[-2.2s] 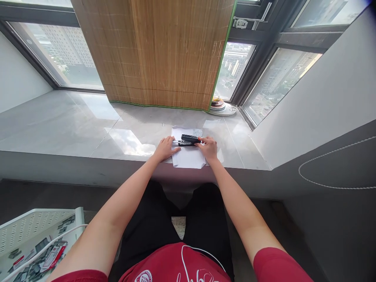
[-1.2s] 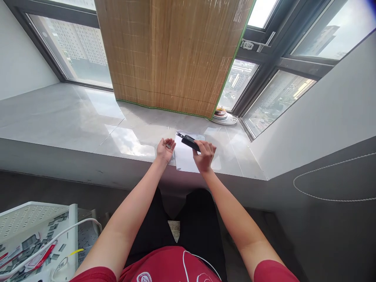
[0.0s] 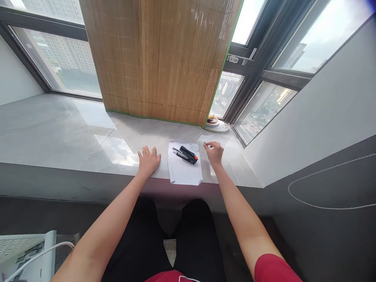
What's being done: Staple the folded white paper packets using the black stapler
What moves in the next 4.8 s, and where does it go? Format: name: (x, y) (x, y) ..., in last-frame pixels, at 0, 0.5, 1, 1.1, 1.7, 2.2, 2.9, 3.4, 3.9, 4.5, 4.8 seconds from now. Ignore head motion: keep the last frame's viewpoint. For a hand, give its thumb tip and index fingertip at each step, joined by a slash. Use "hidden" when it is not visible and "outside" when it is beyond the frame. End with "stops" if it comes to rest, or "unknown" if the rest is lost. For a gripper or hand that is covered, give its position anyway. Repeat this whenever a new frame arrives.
left hand: (159, 155)/(154, 148) (159, 155)/(155, 149) (163, 142)/(164, 139) (165, 143)/(166, 139) (164, 153)/(167, 152) (164, 150)/(166, 151) (172, 148)/(175, 147) (174, 151)/(177, 152) (174, 152)/(177, 153) (174, 155)/(174, 145) (176, 161)/(177, 143)
right hand: (205, 145)/(205, 146) (211, 143)/(210, 141) (213, 155)/(209, 157) (213, 155)/(209, 157) (212, 156)/(209, 157) (188, 157)/(189, 151) (187, 160)/(186, 154) stops

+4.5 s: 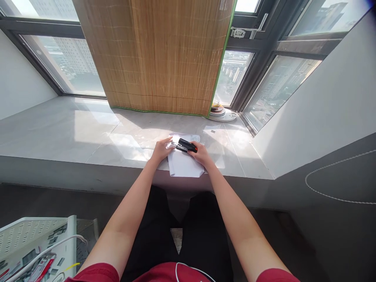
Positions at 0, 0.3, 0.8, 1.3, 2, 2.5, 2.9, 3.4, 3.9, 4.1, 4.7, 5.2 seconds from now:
black stapler: (187, 146) (186, 146) (193, 145) (212, 143) (211, 142) (211, 142) (209, 142) (207, 143) stops
left hand: (174, 147)/(174, 137) (176, 152)/(177, 135) (173, 150)/(179, 141) (179, 145)/(182, 141) (192, 135)/(191, 135) (196, 137)/(194, 135) stops
right hand: (188, 151)/(187, 145) (188, 151)/(186, 144) (195, 147)/(195, 142) (213, 146)/(213, 140) (211, 143)/(210, 137) (210, 143)/(208, 137) (209, 143)/(203, 135) (208, 143)/(201, 135) (207, 144)/(200, 137) (207, 144)/(201, 137) (207, 144)/(201, 137) (206, 145)/(199, 139)

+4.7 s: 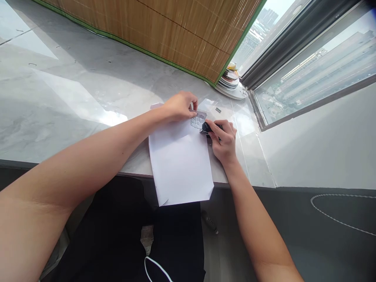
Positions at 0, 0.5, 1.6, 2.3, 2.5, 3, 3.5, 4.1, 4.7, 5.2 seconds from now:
black stapler: (210, 128) (209, 129) (217, 124) (223, 123) (196, 120) (176, 122) (176, 122) (218, 126) (216, 129) (216, 129)
folded white paper packet: (180, 156) (181, 156) (177, 149) (177, 148) (177, 148) (177, 148) (177, 148) (216, 149) stops
left hand: (198, 118)/(195, 113) (198, 119)/(194, 114) (196, 126)/(199, 128) (160, 45)/(151, 73) (153, 41)/(146, 71) (145, 32)/(155, 58) (151, 45)/(154, 62) (152, 42)/(157, 61) (192, 90)/(191, 102) (191, 104)/(197, 105)
right hand: (211, 132)/(205, 118) (209, 133)/(200, 120) (222, 126)/(221, 113) (225, 130)/(227, 121) (198, 126)/(201, 118) (196, 118)/(196, 127) (207, 120)/(202, 129) (216, 131)/(220, 126) (238, 135)/(236, 139) (238, 135)/(237, 139)

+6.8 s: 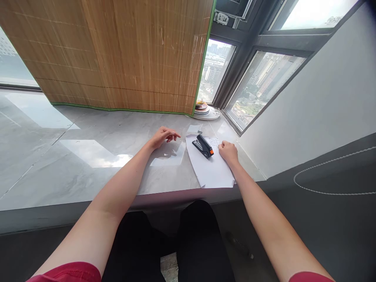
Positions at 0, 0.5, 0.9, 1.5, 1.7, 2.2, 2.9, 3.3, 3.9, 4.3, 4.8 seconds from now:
black stapler: (203, 146) (203, 146) (188, 145) (139, 150) (128, 153) (126, 153) (126, 153) (134, 150) (171, 149) (176, 154) (180, 156)
folded white paper packet: (209, 161) (209, 161) (192, 162) (143, 170) (134, 174) (135, 170) (135, 170) (141, 170) (174, 169) stops
left hand: (175, 133)/(179, 139) (170, 124)/(174, 130) (156, 116)/(163, 121) (101, 136)/(100, 134) (94, 152)/(84, 148) (90, 151)/(82, 147) (92, 153)/(83, 147) (91, 153)/(82, 148) (138, 160)/(143, 155) (159, 167)/(159, 160) (159, 167)/(157, 162)
right hand: (222, 146)/(222, 149) (212, 140)/(209, 137) (187, 138)/(184, 131) (137, 140)/(141, 134) (127, 141)/(132, 133) (159, 134)/(160, 143) (149, 140)/(149, 146) (136, 152)/(142, 158) (169, 154)/(171, 152) (183, 155)/(179, 148) (188, 156)/(188, 151)

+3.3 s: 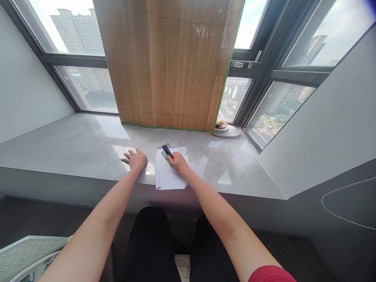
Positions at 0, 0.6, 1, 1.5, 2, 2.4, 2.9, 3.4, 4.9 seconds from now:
black stapler: (168, 154) (193, 157) (197, 161) (200, 162) (201, 163) (200, 165) (200, 165) (202, 169) (202, 173)
folded white paper packet: (171, 169) (195, 172) stops
left hand: (141, 154)/(136, 150) (169, 162)/(172, 159) (183, 170)/(184, 164) (183, 170)/(182, 166) (183, 169)/(181, 164) (183, 169)/(181, 165) (176, 156)/(181, 156) (181, 158)/(181, 155) (195, 166)/(192, 167)
right hand: (168, 156)/(172, 161) (192, 161)/(193, 160) (203, 163)/(200, 158) (206, 164)/(207, 161) (203, 166)/(206, 157) (202, 168)/(202, 161) (205, 167)/(198, 162) (204, 167)/(200, 163) (193, 169)/(190, 169)

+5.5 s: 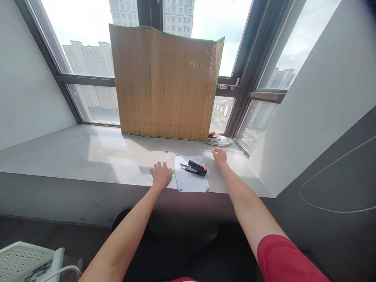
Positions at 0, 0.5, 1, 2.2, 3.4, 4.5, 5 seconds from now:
left hand: (170, 169)/(167, 167) (170, 168)/(168, 166) (168, 156)/(170, 155) (183, 164)/(185, 165) (183, 165)/(185, 165) (193, 175)/(191, 159) (164, 164)/(163, 161)
right hand: (213, 152)/(213, 152) (217, 166)/(213, 162) (217, 168)/(213, 165) (196, 170)/(195, 166) stops

